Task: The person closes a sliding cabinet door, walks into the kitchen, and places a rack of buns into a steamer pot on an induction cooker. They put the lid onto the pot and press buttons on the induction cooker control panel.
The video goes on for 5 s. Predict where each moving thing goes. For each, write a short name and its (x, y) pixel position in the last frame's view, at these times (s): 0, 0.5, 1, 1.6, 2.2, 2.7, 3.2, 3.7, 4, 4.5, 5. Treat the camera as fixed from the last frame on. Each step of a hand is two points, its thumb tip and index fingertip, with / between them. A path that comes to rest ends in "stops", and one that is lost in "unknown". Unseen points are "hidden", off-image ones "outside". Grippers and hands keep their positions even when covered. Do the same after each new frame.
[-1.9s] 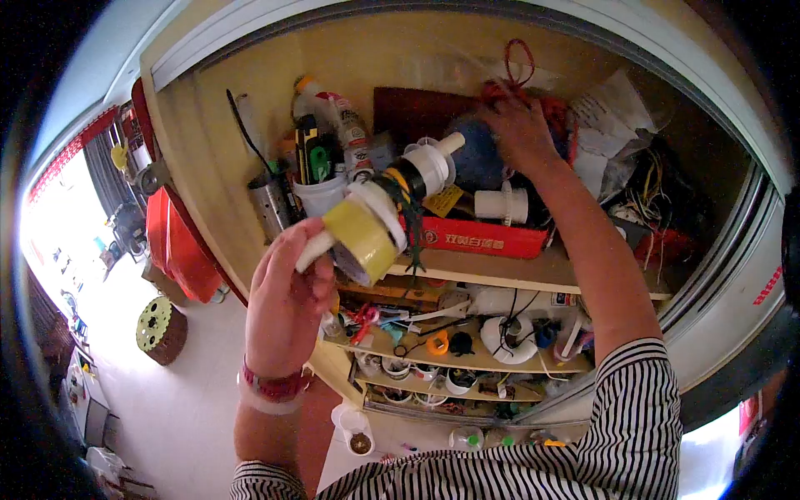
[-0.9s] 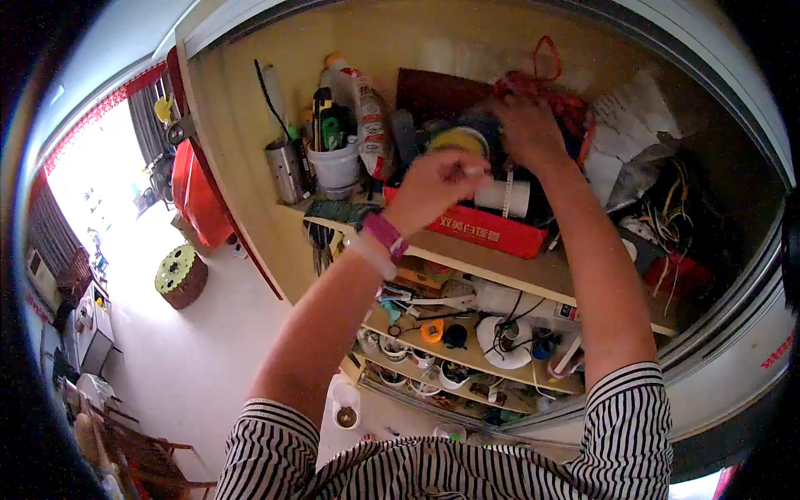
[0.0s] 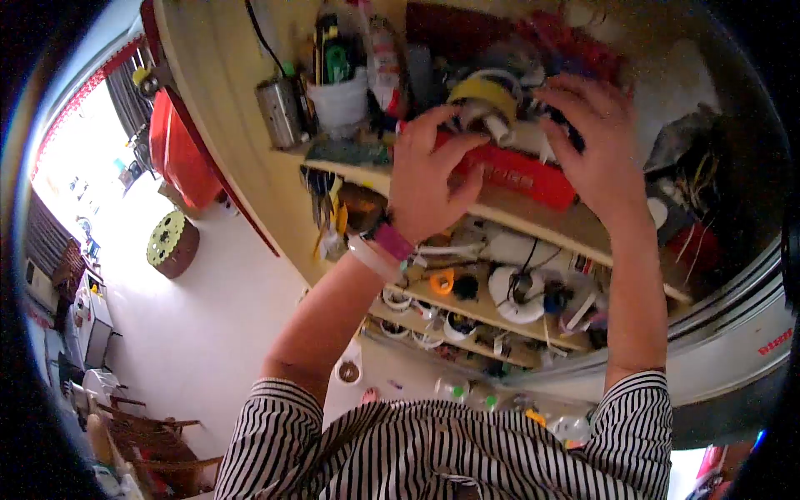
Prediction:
orange tape measure: (442, 281) (442, 281) (456, 269) (469, 268) stops
left hand: (475, 167)/(477, 133) (338, 261)/(341, 252) (307, 372)/(309, 366) (317, 353)/(319, 348) (331, 358)/(334, 352) (333, 364)/(336, 358) (322, 376)/(316, 385) (344, 459)/(334, 459) (341, 462)/(335, 463) (367, 469)/(363, 458) (351, 450)/(348, 442)
right hand: (557, 122)/(545, 95) (444, 340)/(445, 328) (454, 290)/(451, 281) (425, 279)/(425, 274) (406, 283)/(404, 265) (389, 280)/(394, 256) (441, 443)/(446, 450) (466, 498)/(467, 499) outside (436, 399)/(442, 401) (429, 317)/(439, 323)

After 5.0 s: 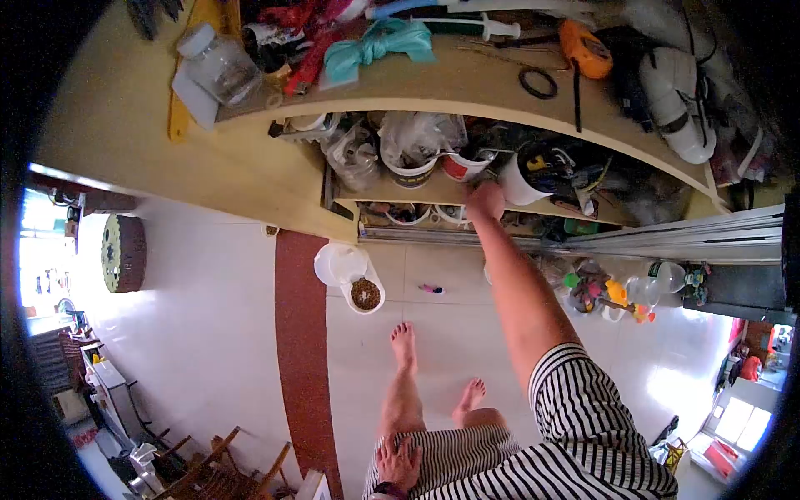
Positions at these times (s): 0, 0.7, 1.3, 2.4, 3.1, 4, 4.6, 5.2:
left hand: (420, 451)/(408, 437) (414, 448)/(405, 434) (412, 444)/(406, 433) (415, 440)/(408, 431) (420, 436)/(414, 429) (423, 441)/(418, 435) (390, 420)/(404, 406) outside/(634, 495)
right hand: (463, 185)/(480, 190) (468, 150)/(483, 157) (478, 212)/(484, 195) (488, 252)/(491, 240) (506, 309)/(509, 307) (486, 373)/(492, 378) (505, 441)/(516, 406) (577, 417)/(523, 403)

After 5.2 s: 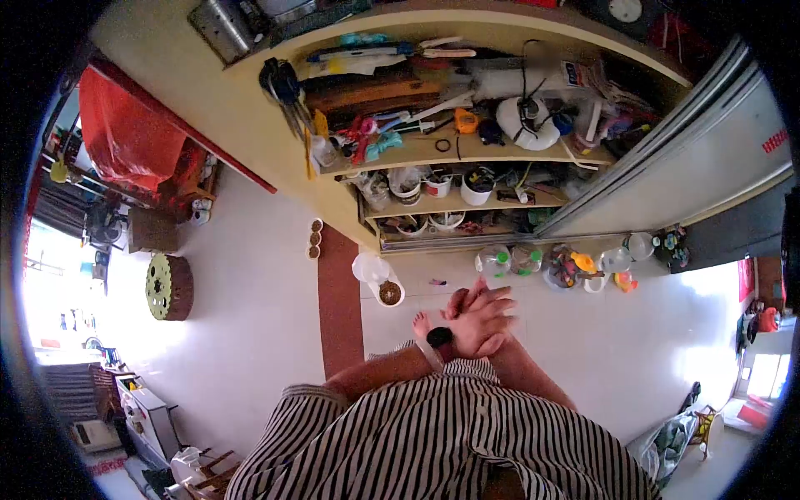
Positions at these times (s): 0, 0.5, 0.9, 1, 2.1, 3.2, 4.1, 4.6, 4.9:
beige sliding cabinet door: hidden (659, 151) (659, 151) (659, 151) (676, 69) (640, 40) (652, 39) (655, 45) (640, 53)
left hand: (510, 334)/(525, 304) (548, 279)/(547, 261) (655, 189)/(651, 165) (673, 155)/(669, 130) (669, 122)/(661, 100) (635, 111)/(612, 92) (657, 109)/(650, 104) (659, 113)/(646, 97) (623, 104)/(611, 89)
right hand: (491, 281)/(463, 279) (594, 321)/(580, 310) (628, 345)/(617, 343) (636, 346)/(625, 342) (615, 338)/(608, 334) (681, 163)/(690, 165) (669, 150)/(673, 153) (679, 148)/(685, 153) (688, 153)/(694, 159)

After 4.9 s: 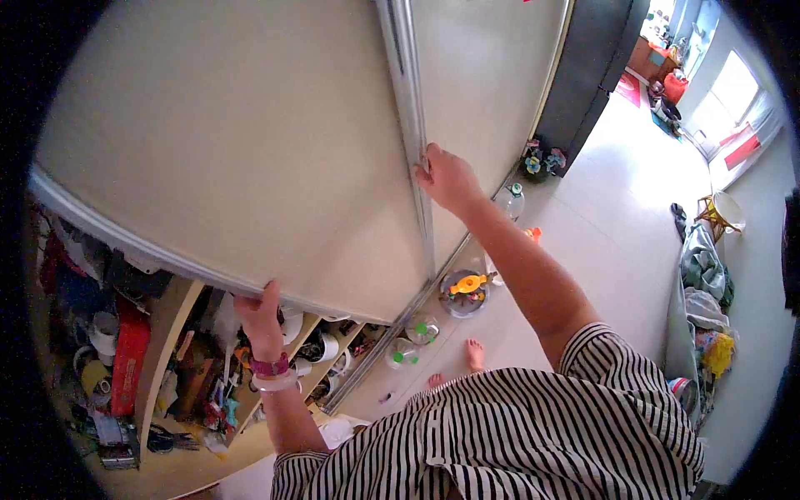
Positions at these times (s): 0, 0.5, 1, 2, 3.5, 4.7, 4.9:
beige sliding cabinet door: (250, 156) (243, 221) (234, 264) (243, 283) (189, 269) (530, 59) (530, 59)
left hand: (273, 282)/(257, 269) (244, 354)/(218, 335) (213, 416)/(192, 404) (177, 436)/(186, 428) (277, 416)/(266, 412) (598, 187)/(593, 188) (609, 163)/(607, 164)
right hand: (416, 169)/(432, 160) (427, 163)/(443, 153) (435, 159)/(455, 152) (275, 249)/(246, 199) (513, 370)/(516, 363) (657, 307)/(655, 310) (669, 274)/(667, 279)

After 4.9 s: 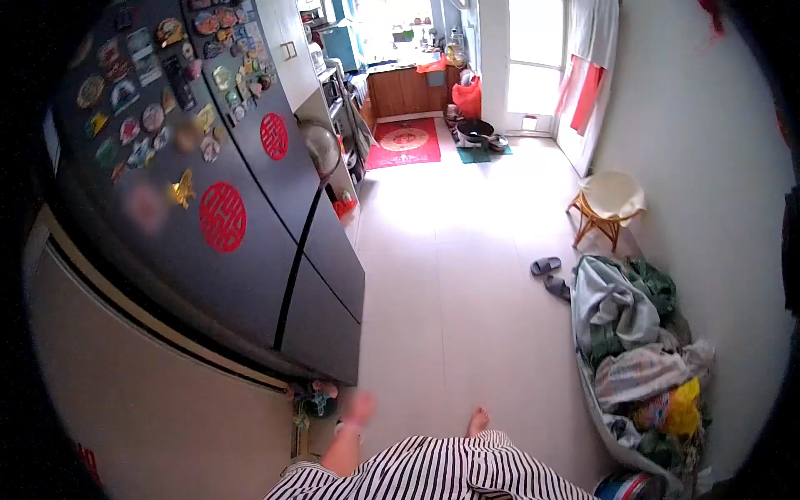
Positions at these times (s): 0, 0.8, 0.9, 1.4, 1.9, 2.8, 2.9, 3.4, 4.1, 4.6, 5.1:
left hand: (370, 396)/(371, 393) (391, 247)/(389, 246) (389, 212)/(390, 213) (400, 171)/(401, 175) (380, 114)/(381, 116) (374, 96)/(374, 96) (375, 86)/(375, 87) (388, 75)/(390, 79) (392, 67)/(397, 69) (388, 69)/(393, 71) (380, 69)/(383, 72)
right hand: (537, 477)/(536, 482) (522, 244)/(527, 252) (520, 228)/(524, 236) (463, 125)/(465, 130) (465, 123)/(467, 126) (411, 71)/(412, 73) (413, 71)/(414, 73) (412, 58)/(412, 60) (411, 53)/(410, 54) (401, 34)/(401, 35) (388, 23)/(389, 22)

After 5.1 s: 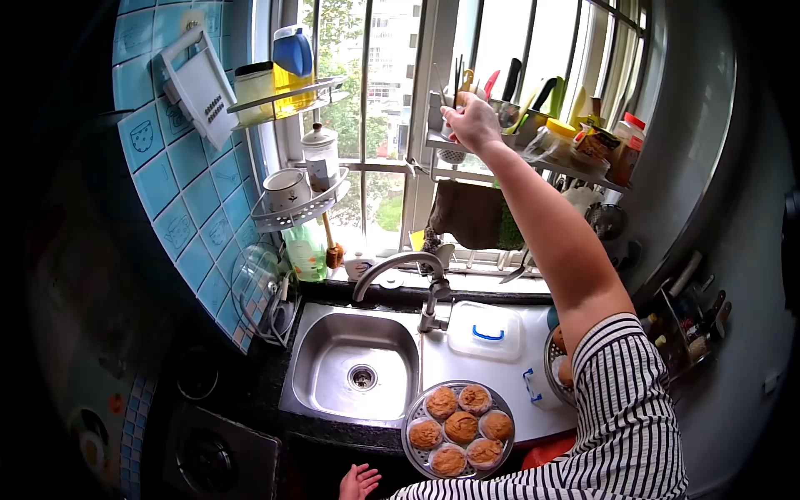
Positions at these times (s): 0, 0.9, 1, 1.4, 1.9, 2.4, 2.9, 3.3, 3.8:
metal plate-gripper tongs: (456, 85) (527, 367) (529, 394) (530, 469) (526, 490) (512, 499) (518, 499) stops
left hand: (354, 465)/(369, 466) (382, 466)/(390, 464) (395, 469)/(403, 462) (419, 468)/(429, 459) (423, 472)/(432, 458) (447, 487)/(452, 473) (453, 489)/(458, 475) stops
right hand: (444, 108)/(454, 105) (508, 109)/(511, 105) (544, 214)/(541, 209) (536, 469)/(527, 468) (535, 493)/(536, 496) outside (512, 499)/outside stops

